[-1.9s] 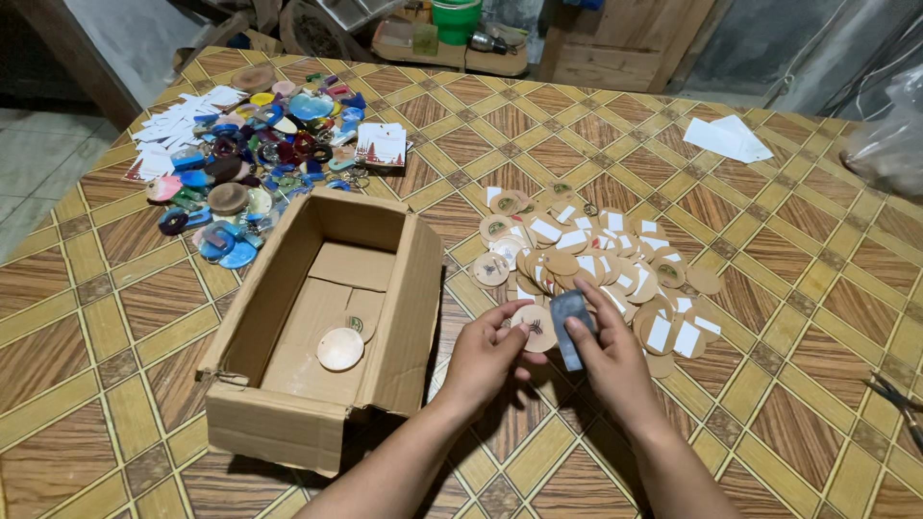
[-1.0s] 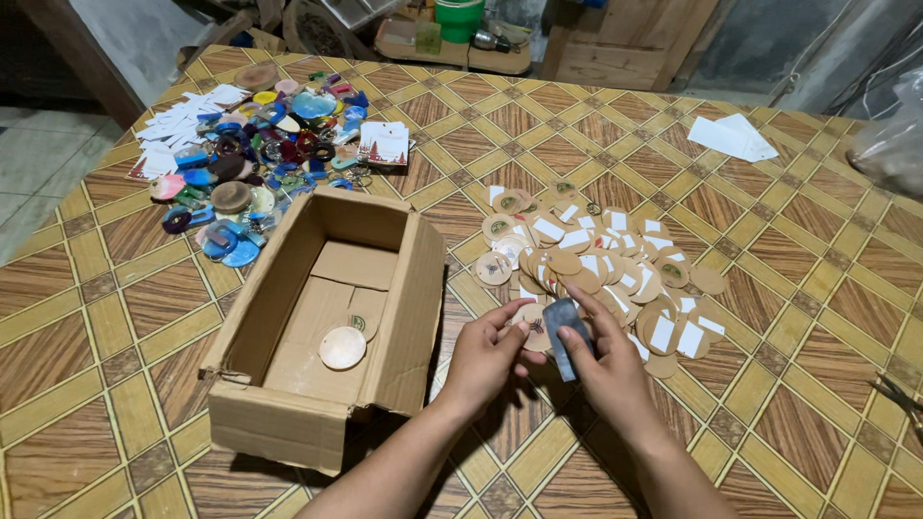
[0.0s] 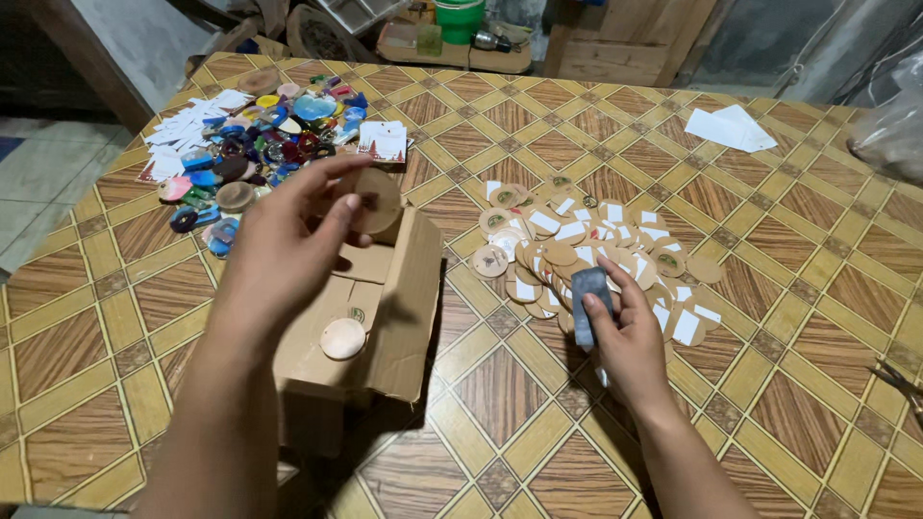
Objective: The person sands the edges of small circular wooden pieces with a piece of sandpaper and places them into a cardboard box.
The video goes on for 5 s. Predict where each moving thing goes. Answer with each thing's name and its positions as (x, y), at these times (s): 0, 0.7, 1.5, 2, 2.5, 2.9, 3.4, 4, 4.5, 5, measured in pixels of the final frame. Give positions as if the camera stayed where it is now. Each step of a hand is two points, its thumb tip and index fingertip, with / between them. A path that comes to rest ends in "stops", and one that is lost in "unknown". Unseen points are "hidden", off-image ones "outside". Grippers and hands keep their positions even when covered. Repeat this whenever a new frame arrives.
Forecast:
folded blue-grey sandpaper: (591, 304) (605, 298) (606, 296) (581, 316) (575, 312) (568, 319) (558, 328) (558, 327) (557, 326) (574, 315)
round wooden disc with dark print: (368, 200) (357, 271) (349, 319) stops
round wooden disc with dark emblem and lettering: (489, 261) (489, 261) (515, 294) (535, 319) (522, 316) stops
left hand: (350, 202)/(365, 160) (382, 258)/(377, 257) (487, 245)/(485, 245) (527, 321)/(536, 297) (520, 314)/(528, 289) (525, 318)/(532, 293) (520, 316)/(530, 291) (519, 316)/(530, 292) (517, 315)/(529, 290) (518, 317)/(522, 296)
right hand: (588, 299)/(600, 259) (602, 293)/(618, 254) (603, 291)/(619, 252) (573, 312)/(578, 279) (565, 312)/(565, 316) (559, 316)/(554, 325) (548, 327)/(543, 320) (547, 328)/(543, 318) (547, 326)/(544, 322) (562, 315)/(559, 317)

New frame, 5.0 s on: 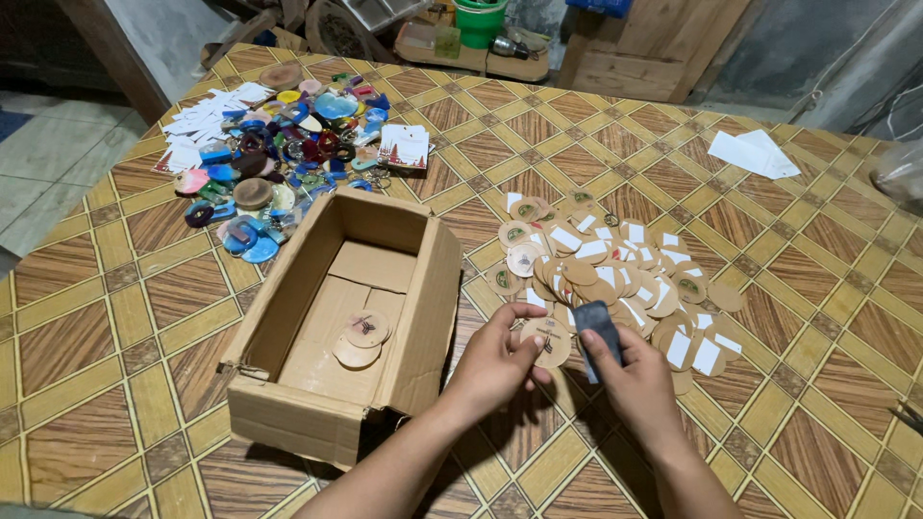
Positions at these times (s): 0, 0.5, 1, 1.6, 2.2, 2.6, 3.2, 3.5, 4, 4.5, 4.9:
folded blue-grey sandpaper: (597, 339) (587, 351) (591, 349) (582, 358) (600, 348) (592, 348) (585, 351) (599, 342) (596, 344) (583, 348) (581, 350)
left hand: (542, 338)/(546, 316) (545, 342)/(553, 320) (542, 343)/(556, 321) (538, 340)/(554, 317) (535, 334)/(546, 310) (549, 352)/(550, 309) (558, 349)/(563, 334) (538, 335)/(540, 318) (530, 337)/(534, 312) (542, 341)/(543, 319) (547, 348)/(554, 323)
right hand: (586, 338)/(580, 339) (575, 345)/(581, 363) (577, 345)/(575, 352) (566, 356)/(563, 355) (589, 339)/(585, 329) (578, 344)/(588, 317) (571, 344)/(566, 340) (582, 332)/(583, 338) (579, 335)/(581, 339) (573, 343)/(576, 329) (570, 346)/(571, 330)

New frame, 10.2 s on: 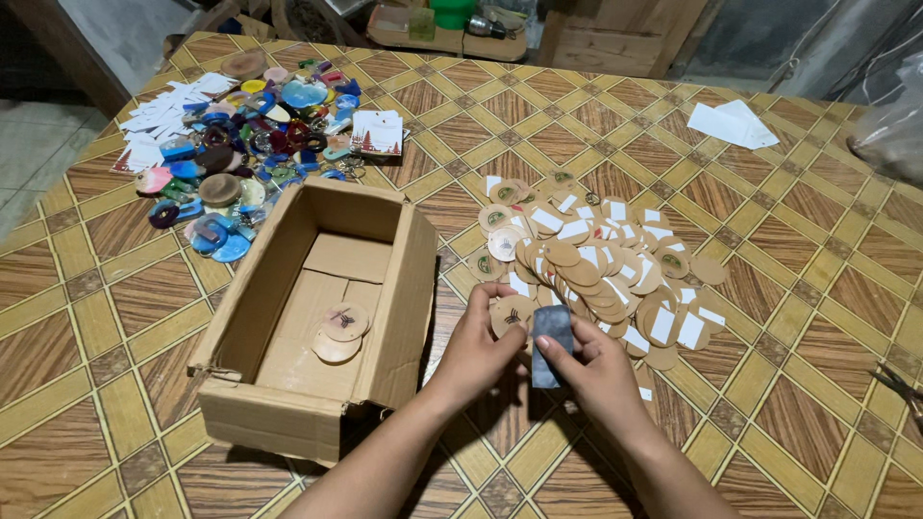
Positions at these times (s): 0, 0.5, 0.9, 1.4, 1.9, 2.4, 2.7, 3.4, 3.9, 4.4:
folded blue-grey sandpaper: (551, 345) (575, 321) (567, 329) (565, 343) (565, 346) (572, 342) (563, 350) (572, 343) (566, 344) (603, 310)
round wooden disc with dark emblem and lettering: (515, 319) (524, 305) (527, 315) (530, 319) (532, 321) (533, 326) (531, 326) (532, 326) (533, 324) (529, 320)
left hand: (522, 324)/(514, 297) (523, 318)/(516, 292) (529, 321)/(525, 298) (532, 323)/(531, 301) (533, 326)/(534, 307) (533, 330)/(532, 307) (533, 330)/(532, 305) (531, 330)/(529, 303) (531, 327)/(528, 300) (523, 326)/(523, 296)
right hand: (542, 342)/(537, 322) (566, 316)/(578, 292) (559, 323)/(573, 298) (554, 332)/(566, 298) (552, 340)/(562, 302) (557, 333)/(566, 294) (548, 344)/(556, 303) (557, 335)/(566, 298) (552, 340)/(559, 301) (582, 317)/(589, 305)

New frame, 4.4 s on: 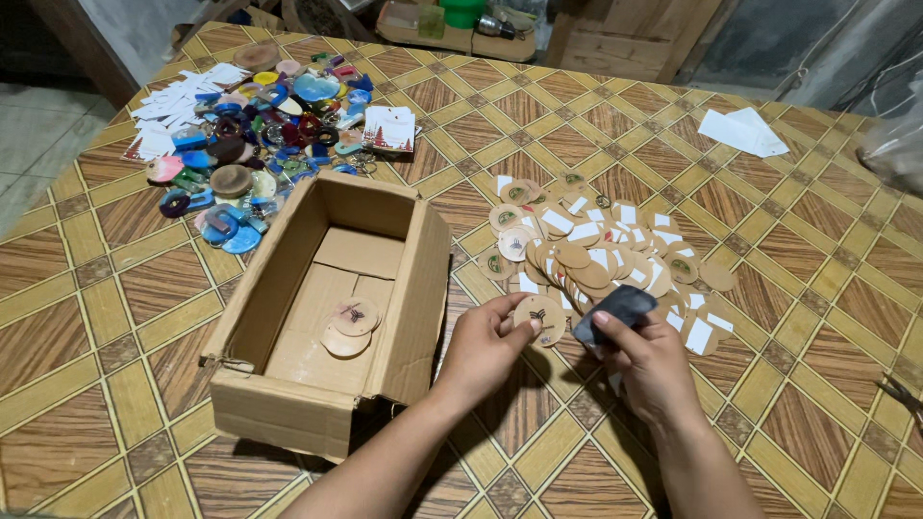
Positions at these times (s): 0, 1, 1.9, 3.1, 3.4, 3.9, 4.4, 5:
folded blue-grey sandpaper: (614, 313) (577, 333) (559, 351) (558, 353) (565, 346) stops
left hand: (534, 326)/(534, 296) (535, 310)/(549, 299) (523, 302)/(543, 297) stops
right hand: (593, 319)/(599, 307) (571, 330)/(558, 319) (552, 348)/(533, 358) (551, 350)/(546, 376) (557, 342)/(564, 373) stops

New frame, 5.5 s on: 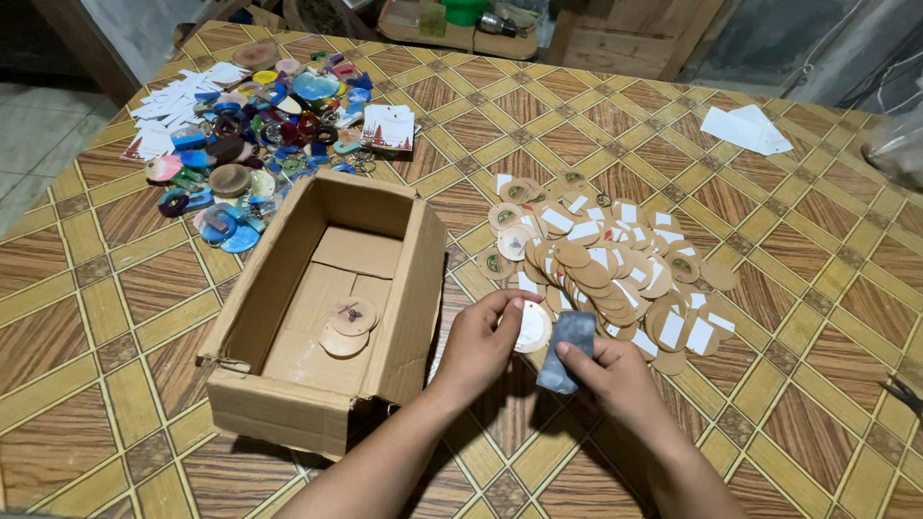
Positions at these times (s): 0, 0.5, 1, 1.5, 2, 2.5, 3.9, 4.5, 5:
folded blue-grey sandpaper: (567, 350) (563, 347) (570, 341) (568, 340) (565, 340) (559, 345) (581, 334) (571, 336) (572, 336)
left hand: (521, 300)/(542, 303) (531, 303)/(533, 302) (533, 308)/(541, 292) (531, 307)/(539, 292) (529, 306)/(537, 289) (528, 306)/(536, 289) (526, 305)/(536, 286) (530, 306)/(541, 292) (529, 306)/(543, 293)
right hand: (560, 347)/(559, 374) (556, 344)/(555, 372) (564, 338)/(553, 360) (561, 339)/(552, 362) (560, 340)/(551, 359) (551, 346)/(542, 355) (575, 331)/(565, 347) (563, 335)/(558, 355) (563, 336)/(558, 351)

